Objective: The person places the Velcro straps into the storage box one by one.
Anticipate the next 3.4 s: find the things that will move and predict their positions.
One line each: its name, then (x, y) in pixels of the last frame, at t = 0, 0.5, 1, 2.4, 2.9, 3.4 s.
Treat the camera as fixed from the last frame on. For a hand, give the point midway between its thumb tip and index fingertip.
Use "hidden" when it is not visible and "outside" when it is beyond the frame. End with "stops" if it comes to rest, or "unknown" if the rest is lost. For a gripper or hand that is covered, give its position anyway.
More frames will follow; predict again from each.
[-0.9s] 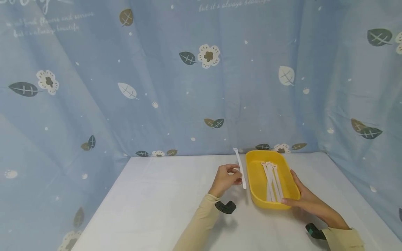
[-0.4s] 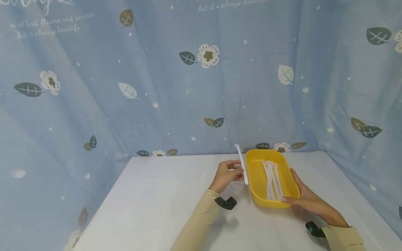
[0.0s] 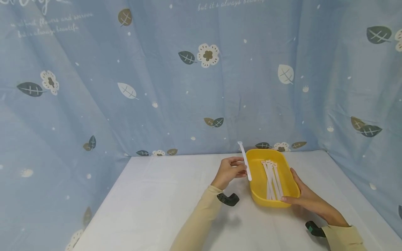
white Velcro strap: (246, 161) (251, 159) (257, 163) (264, 172) (264, 174) (266, 176)
left hand: (246, 164) (252, 163) (258, 166) (264, 175) (264, 177) (265, 183)

